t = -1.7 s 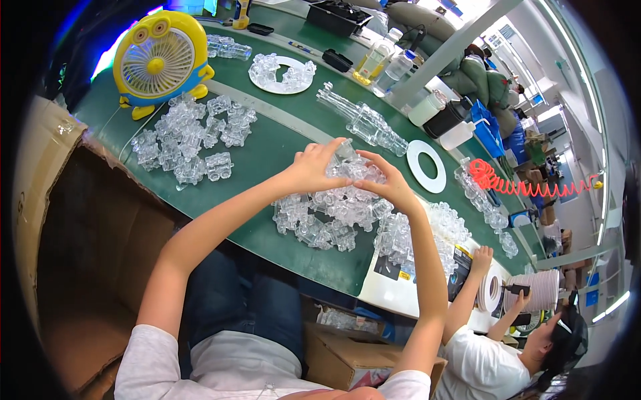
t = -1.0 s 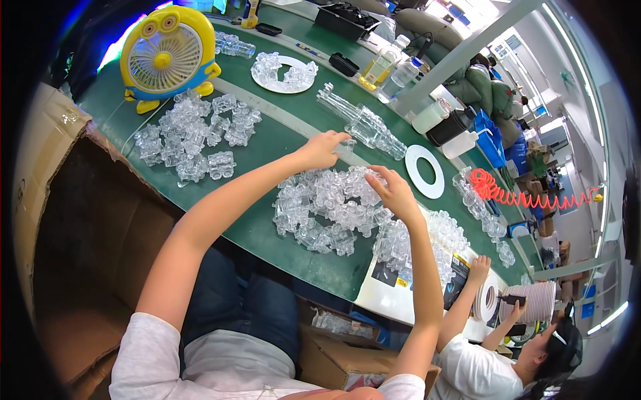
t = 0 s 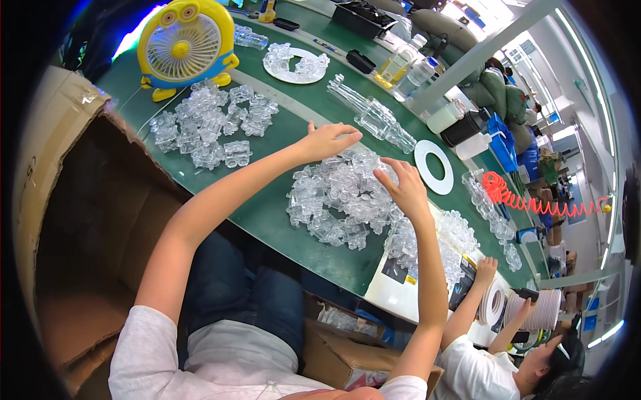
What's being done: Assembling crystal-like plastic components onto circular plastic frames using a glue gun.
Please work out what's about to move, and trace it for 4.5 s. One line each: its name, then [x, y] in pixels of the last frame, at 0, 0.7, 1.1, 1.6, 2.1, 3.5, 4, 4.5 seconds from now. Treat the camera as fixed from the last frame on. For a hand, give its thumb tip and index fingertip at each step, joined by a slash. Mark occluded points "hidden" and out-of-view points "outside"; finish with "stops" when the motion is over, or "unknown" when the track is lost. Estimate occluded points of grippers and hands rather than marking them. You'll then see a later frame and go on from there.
bunch of clear plastic crystal pieces: hidden hidden hidden [79, 303] [84, 304] [172, 340] [279, 258] [371, 182]
left hand: [359, 138]/[357, 134] [167, 328]/[171, 314] [113, 317]/[97, 320] [88, 303]/[81, 294] [97, 299]/[86, 293] [152, 332]/[159, 321] [265, 238]/[278, 212] [376, 180]/[368, 154]
right hand: [376, 173]/[387, 161] [312, 209]/[305, 197] [238, 240]/[223, 229] [253, 276]/[240, 264] [241, 259]/[227, 245] [242, 316]/[229, 296] [284, 287]/[306, 224] [364, 198]/[389, 166]

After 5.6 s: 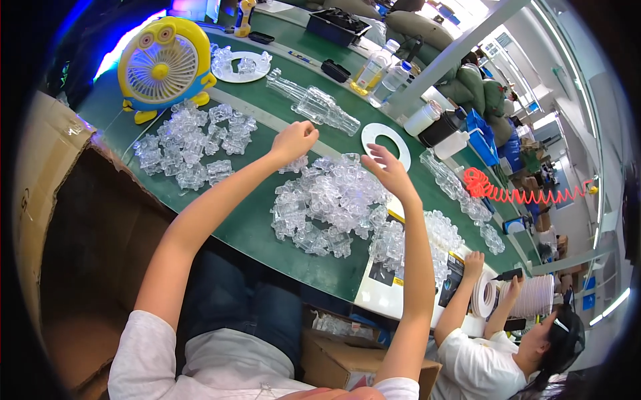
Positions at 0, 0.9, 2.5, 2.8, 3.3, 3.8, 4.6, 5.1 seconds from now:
clear plastic crystal piece: hidden [430, 215] [412, 111] [406, 126] [398, 124] [396, 123] [368, 104] [368, 104]
clear plastic crystal piece: [293, 163] [293, 163] [293, 163] [293, 163] [293, 163] [293, 163] [293, 163] [288, 145]
left hand: [319, 134]/[313, 136] [313, 139]/[310, 139] [243, 201]/[243, 175] [236, 214]/[236, 193] [232, 214]/[231, 193] [230, 212]/[229, 192] [232, 212]/[233, 191] [234, 213]/[236, 191]
right hand: [364, 161]/[369, 147] [426, 223]/[444, 217] [405, 118]/[420, 112] [401, 127]/[416, 122] [392, 128]/[408, 124] [389, 126]/[405, 126] [305, 160]/[307, 139] [296, 153]/[293, 132]

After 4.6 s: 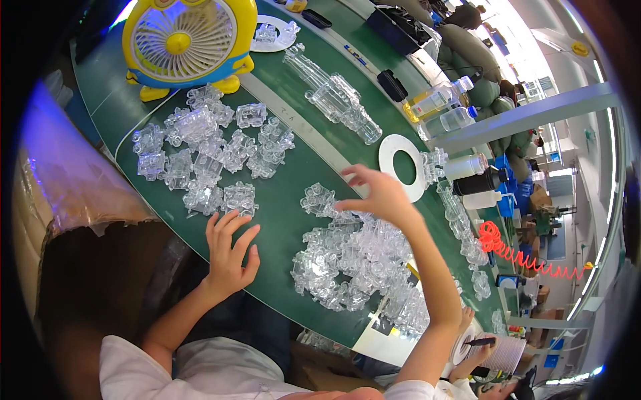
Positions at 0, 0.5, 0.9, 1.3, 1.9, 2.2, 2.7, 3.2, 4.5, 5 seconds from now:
clear plastic crystal piece: [319, 201] [330, 181] [417, 145] [411, 133] [405, 127] [404, 122] [404, 118] [389, 107] stops
clear plastic crystal piece: [276, 135] [276, 135] [276, 135] [276, 135] [276, 135] [276, 135] [276, 135] [276, 135] [283, 138] [322, 130]
right hand: [345, 203]/[353, 174] [336, 190]/[339, 164] [418, 152]/[420, 134] [416, 142]/[416, 126] [411, 139]/[411, 125] [409, 136]/[408, 122] [406, 131]/[409, 122] [423, 131]/[436, 130] [293, 141]/[297, 137] [331, 140]/[331, 124]

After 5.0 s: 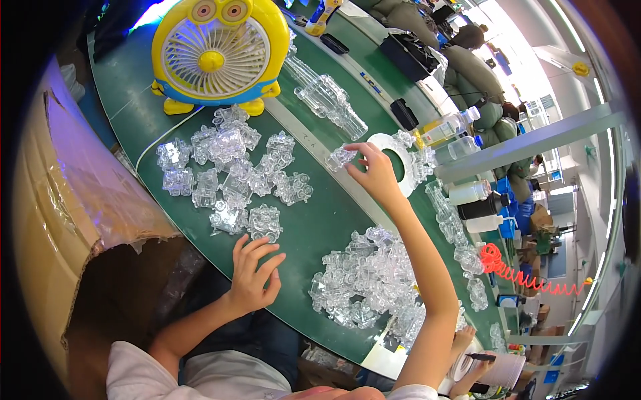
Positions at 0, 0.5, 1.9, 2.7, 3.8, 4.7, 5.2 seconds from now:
clear plastic crystal piece: [340, 157] [364, 152] [376, 127] [381, 127] stops
left hand: [272, 272]/[281, 256] [271, 273]/[280, 257] [271, 275]/[280, 260] [273, 270]/[282, 257] [271, 257]/[282, 246] stops
right hand: [347, 166]/[348, 151] [368, 157]/[373, 144] [371, 133]/[375, 119] [416, 151]/[427, 133] [401, 343]/[405, 337] [394, 344]/[396, 340] [395, 343]/[396, 340]

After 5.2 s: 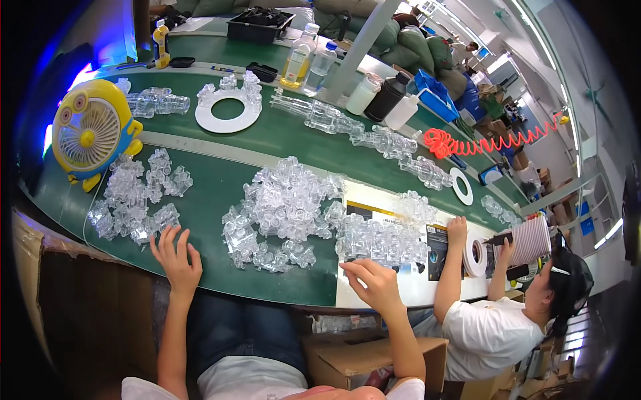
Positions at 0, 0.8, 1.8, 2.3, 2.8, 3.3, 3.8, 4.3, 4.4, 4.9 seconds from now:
small cluster of clear plastic crystal pieces: hidden hidden hidden hidden hidden hidden outside [314, 333] [306, 322] [407, 183]
left hand: [187, 246]/[186, 232] [168, 236]/[164, 220] [215, 282]/[215, 265] [244, 310]/[251, 295] [262, 323]/[271, 312] [260, 317]/[268, 304] [267, 324]/[277, 309] [308, 325]/[336, 299] [298, 322]/[327, 286] [278, 319]/[295, 271]
right hand: [352, 271]/[347, 266] [423, 314]/[427, 299] outside outside outside outside outside [336, 346]/[353, 316] [334, 330]/[358, 292] [407, 195]/[426, 178]

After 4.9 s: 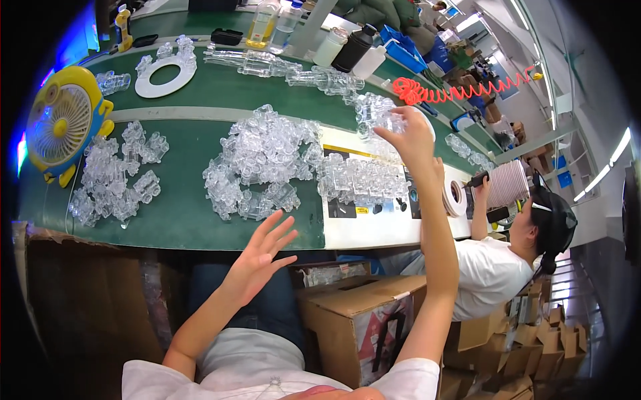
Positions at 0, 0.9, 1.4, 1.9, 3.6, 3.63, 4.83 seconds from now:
small cluster of clear plastic crystal pieces: [378, 115] [388, 150] stops
black bag with strap: [410, 368] [410, 368] [410, 368] [410, 368] [410, 368] [409, 375] [379, 368]
left hand: [271, 257]/[279, 211] [209, 237]/[222, 202] [227, 248]/[243, 214] [231, 255]/[245, 219] [259, 257]/[271, 235] [259, 257]/[271, 235] unknown
right hand: [379, 129]/[396, 112] [377, 338]/[379, 329] [356, 392]/[360, 373] [351, 380]/[364, 366] [427, 363]/[427, 360] [423, 365]/[423, 362] [416, 369]/[416, 375]

